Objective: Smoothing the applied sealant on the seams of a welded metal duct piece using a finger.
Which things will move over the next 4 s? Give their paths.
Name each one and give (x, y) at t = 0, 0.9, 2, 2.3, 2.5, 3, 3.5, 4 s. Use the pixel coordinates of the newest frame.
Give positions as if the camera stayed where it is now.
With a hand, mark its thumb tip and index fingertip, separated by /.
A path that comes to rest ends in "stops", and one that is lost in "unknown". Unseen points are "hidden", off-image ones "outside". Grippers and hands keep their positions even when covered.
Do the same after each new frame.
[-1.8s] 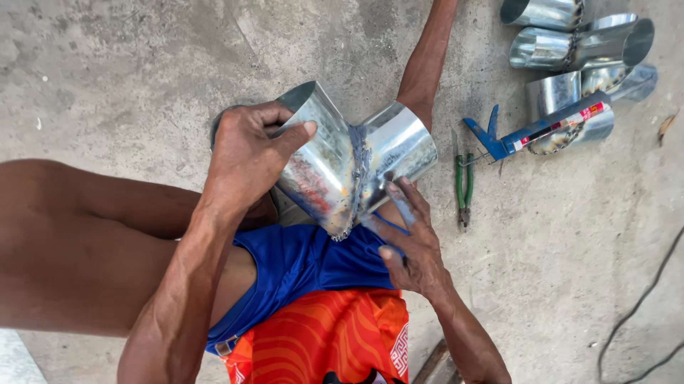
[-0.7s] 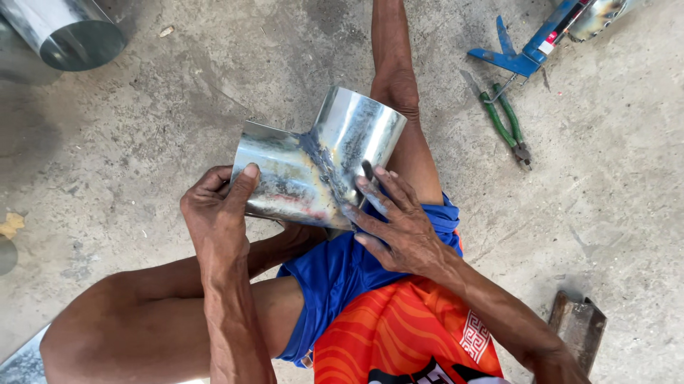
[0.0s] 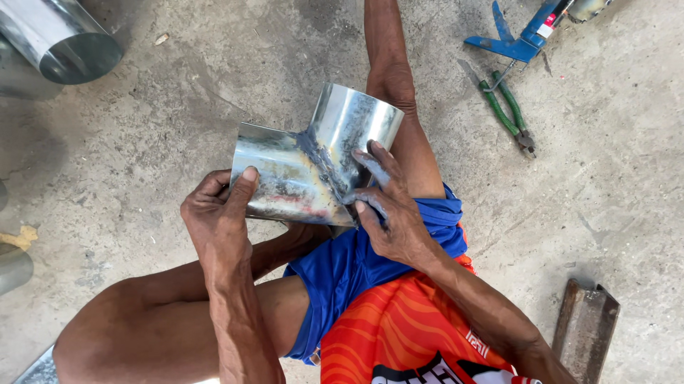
welded galvanized metal duct elbow: (318, 161) (318, 165) (312, 168) (327, 174) (338, 171) (326, 169) (304, 165) (289, 167)
left hand: (256, 172)/(253, 180) (252, 175)/(248, 181) (260, 173)/(261, 177) (253, 174)/(253, 178) (228, 173)/(240, 153) (224, 215)/(246, 161) (214, 214)/(242, 157) (198, 227)/(196, 157)
right hand: (361, 205)/(344, 204) (369, 213)/(337, 217) (397, 203)/(390, 188) (428, 129)/(440, 87) (454, 120)/(463, 73) (446, 122)/(454, 92) (371, 179)/(343, 162) (348, 177)/(313, 159)

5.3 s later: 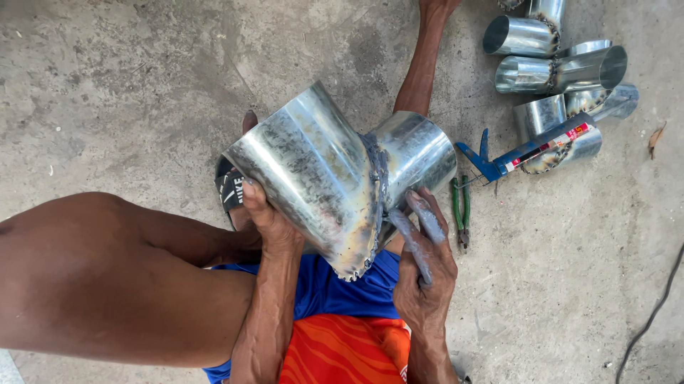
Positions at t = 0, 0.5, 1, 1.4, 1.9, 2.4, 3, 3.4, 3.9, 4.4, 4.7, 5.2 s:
welded galvanized metal duct elbow: (342, 179) (335, 177) (321, 185) (304, 194) (302, 195) (307, 191) (303, 197) (304, 196) (308, 193) (320, 182) (327, 177) (346, 178)
left hand: (249, 192)/(268, 144) (245, 189)/(273, 147) (248, 192)/(238, 131) (250, 205)/(229, 130) (255, 203)/(231, 131) (255, 192)/(233, 132) (258, 196)/(231, 135) (262, 192)/(231, 133) (260, 189)/(233, 135) (260, 165)/(245, 133) (255, 161)/(266, 141) (261, 163)/(285, 139)
right hand: (419, 246)/(396, 220) (413, 260)/(392, 233) (407, 261)/(384, 245) (426, 242)/(383, 225) (416, 259)/(382, 260) (399, 251)/(383, 239) (410, 246)/(380, 237) (415, 253)/(385, 251) (420, 258)/(395, 247) (404, 263)/(390, 241) (389, 263)/(378, 235) (402, 258)/(389, 227)

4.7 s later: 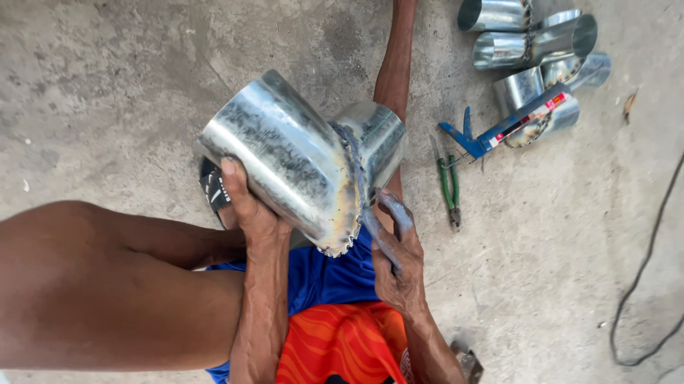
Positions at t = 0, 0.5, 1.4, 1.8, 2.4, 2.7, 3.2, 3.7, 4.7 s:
welded galvanized metal duct elbow: (310, 162) (329, 161) (326, 165) (333, 165) (344, 169) (345, 168) (344, 172) (342, 175) (326, 173)
left hand: (234, 150)/(244, 131) (239, 151)/(263, 126) (233, 156)/(260, 132) (241, 154)/(270, 123) (247, 152)/(280, 127) (243, 149)/(284, 130) (249, 161)/(282, 133) (245, 173)/(273, 134) (230, 182)/(250, 133)
right hand: (381, 243)/(367, 216) (393, 235)/(376, 206) (397, 226)/(367, 216) (409, 222)/(385, 202) (412, 226)/(390, 206) (402, 220)/(371, 209) (405, 217)/(385, 191) (423, 227)/(399, 199) (412, 239)/(391, 208)

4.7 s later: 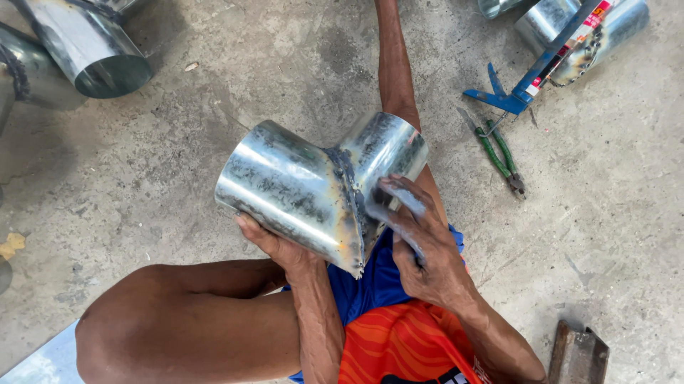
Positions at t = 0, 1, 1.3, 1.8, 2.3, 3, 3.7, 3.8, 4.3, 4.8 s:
welded galvanized metal duct elbow: (325, 192) (315, 194) (313, 192) (300, 198) (299, 199) (294, 202) (303, 198) (303, 199) (319, 192) (320, 194)
left hand: (240, 227)/(254, 179) (222, 214)/(252, 188) (237, 224)/(260, 182) (245, 219)/(231, 193) (243, 215)/(239, 195) (241, 217)/(233, 195) (244, 205)/(233, 201) (242, 203)/(231, 202) (251, 198)/(252, 185) (250, 204)/(249, 188)
right hand: (405, 235)/(371, 213) (387, 236)/(358, 218) (401, 254)/(368, 247) (399, 236)/(361, 239) (390, 249)/(370, 234) (403, 245)/(369, 242) (403, 212)/(360, 211) (408, 215)/(371, 211) (392, 232)/(360, 228) (385, 259)/(357, 230)

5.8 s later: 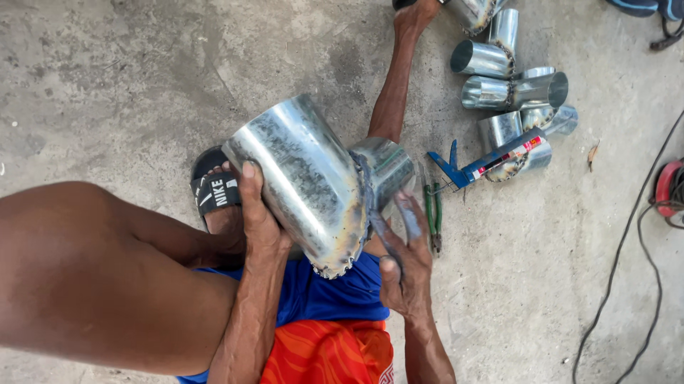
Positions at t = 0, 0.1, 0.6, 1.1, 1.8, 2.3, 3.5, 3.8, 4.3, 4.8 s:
welded galvanized metal duct elbow: (322, 183) (319, 182) (342, 181) (334, 182) (314, 174) (293, 174) (306, 187) (333, 199) (338, 202) (334, 207)
left hand: (249, 175)/(263, 152) (245, 175)/(271, 155) (260, 141)/(287, 165) (252, 170)/(274, 141) (245, 174)/(256, 149) (265, 175)/(196, 134) (255, 227)/(256, 192) (284, 246)/(220, 142) (312, 270)/(241, 135) (304, 272)/(241, 143)
right hand: (389, 265)/(376, 221) (383, 271)/(368, 230) (404, 264)/(391, 213) (406, 270)/(390, 220) (404, 272)/(391, 245) (395, 246)/(358, 238) (419, 270)/(414, 242) (442, 244)/(419, 231) (428, 224)/(390, 216) (434, 238)/(399, 235)

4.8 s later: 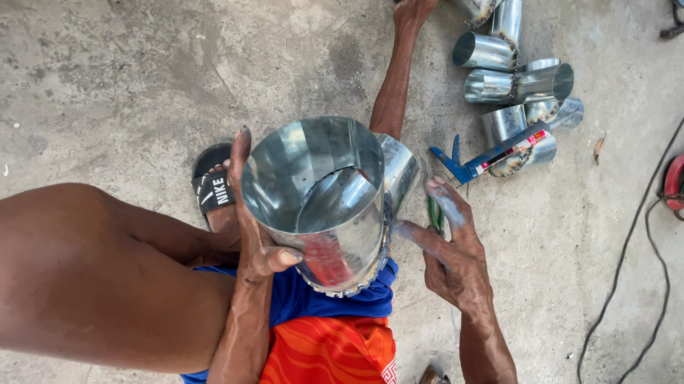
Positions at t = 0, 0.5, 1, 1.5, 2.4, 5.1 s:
welded galvanized metal duct elbow: (328, 205) (325, 202) (324, 205) (320, 205) (328, 203) (384, 178)
left hand: (298, 272)/(232, 142) (302, 266)/(239, 151) (307, 267)/(244, 152) (305, 262)/(238, 152) (311, 257)/(248, 147) (432, 253)/(323, 142)
right hand: (432, 234)/(395, 232) (442, 246)/(398, 248) (406, 235)/(388, 232) (419, 246)/(383, 232) (423, 241)/(381, 238) (412, 159)/(404, 201)

